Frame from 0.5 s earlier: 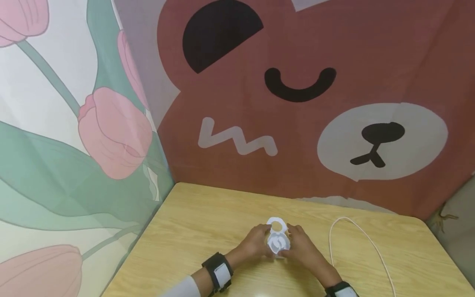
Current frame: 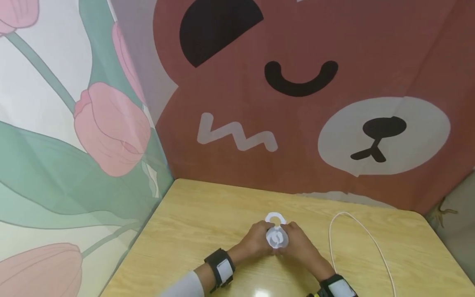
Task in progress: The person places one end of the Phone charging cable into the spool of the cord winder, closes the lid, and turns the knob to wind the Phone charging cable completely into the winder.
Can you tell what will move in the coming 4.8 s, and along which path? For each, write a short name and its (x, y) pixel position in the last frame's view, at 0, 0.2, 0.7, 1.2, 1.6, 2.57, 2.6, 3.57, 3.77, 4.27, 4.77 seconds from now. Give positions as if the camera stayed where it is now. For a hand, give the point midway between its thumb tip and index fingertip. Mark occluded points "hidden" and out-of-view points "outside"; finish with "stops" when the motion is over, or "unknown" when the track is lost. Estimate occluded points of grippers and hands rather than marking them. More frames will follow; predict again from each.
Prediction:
white hexagonal cord winder: (277, 238) (277, 240) (279, 252) (280, 263) (278, 260) (275, 260) (275, 261) (278, 262) stops
left hand: (279, 245) (278, 244) (282, 257) (282, 270) (281, 268) (281, 268) (280, 268) (280, 268) (280, 268) (276, 263) (277, 251)
right hand: (278, 243) (279, 244) (280, 257) (283, 270) (281, 263) (280, 264) (280, 264) (281, 260) (285, 259) unknown

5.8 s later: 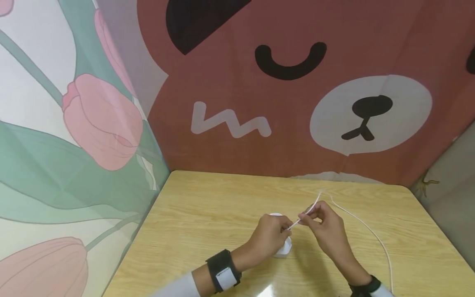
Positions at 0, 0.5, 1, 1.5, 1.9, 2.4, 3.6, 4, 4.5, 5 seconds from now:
left hand: (295, 231) (285, 225) (273, 232) (271, 240) (271, 242) (270, 239) (284, 245) stops
right hand: (307, 217) (293, 228) (291, 235) (291, 239) (289, 242) (288, 242) (290, 244) (292, 244) stops

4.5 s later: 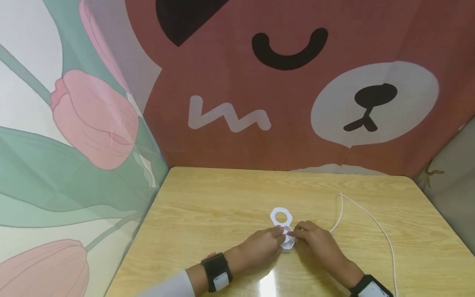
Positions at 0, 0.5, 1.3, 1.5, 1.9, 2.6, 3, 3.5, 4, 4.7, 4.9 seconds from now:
left hand: (285, 244) (285, 243) (287, 246) (286, 244) (286, 238) (283, 234) (284, 238) stops
right hand: (296, 238) (297, 239) (301, 243) (300, 242) (296, 231) (281, 214) (283, 215) (283, 213) (281, 212) (283, 211) (283, 223)

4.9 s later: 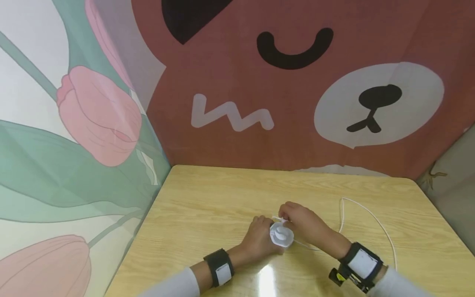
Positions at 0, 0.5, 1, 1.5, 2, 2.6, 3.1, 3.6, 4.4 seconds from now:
white hexagonal cord winder: (281, 234) (276, 233) (276, 234) (276, 235) (277, 236) (293, 210) (305, 182) (316, 155) (305, 147)
white phone charging cable: (344, 199) (346, 198) (346, 198) (346, 198) (349, 197) (342, 196) (289, 184) (289, 157) (278, 146)
left hand: (283, 240) (284, 234) (283, 236) (278, 233) (277, 226) (262, 210) (226, 208) (217, 204) (274, 156)
right hand: (285, 223) (280, 243) (280, 238) (279, 235) (280, 235) (293, 213) (304, 186) (312, 157) (298, 148)

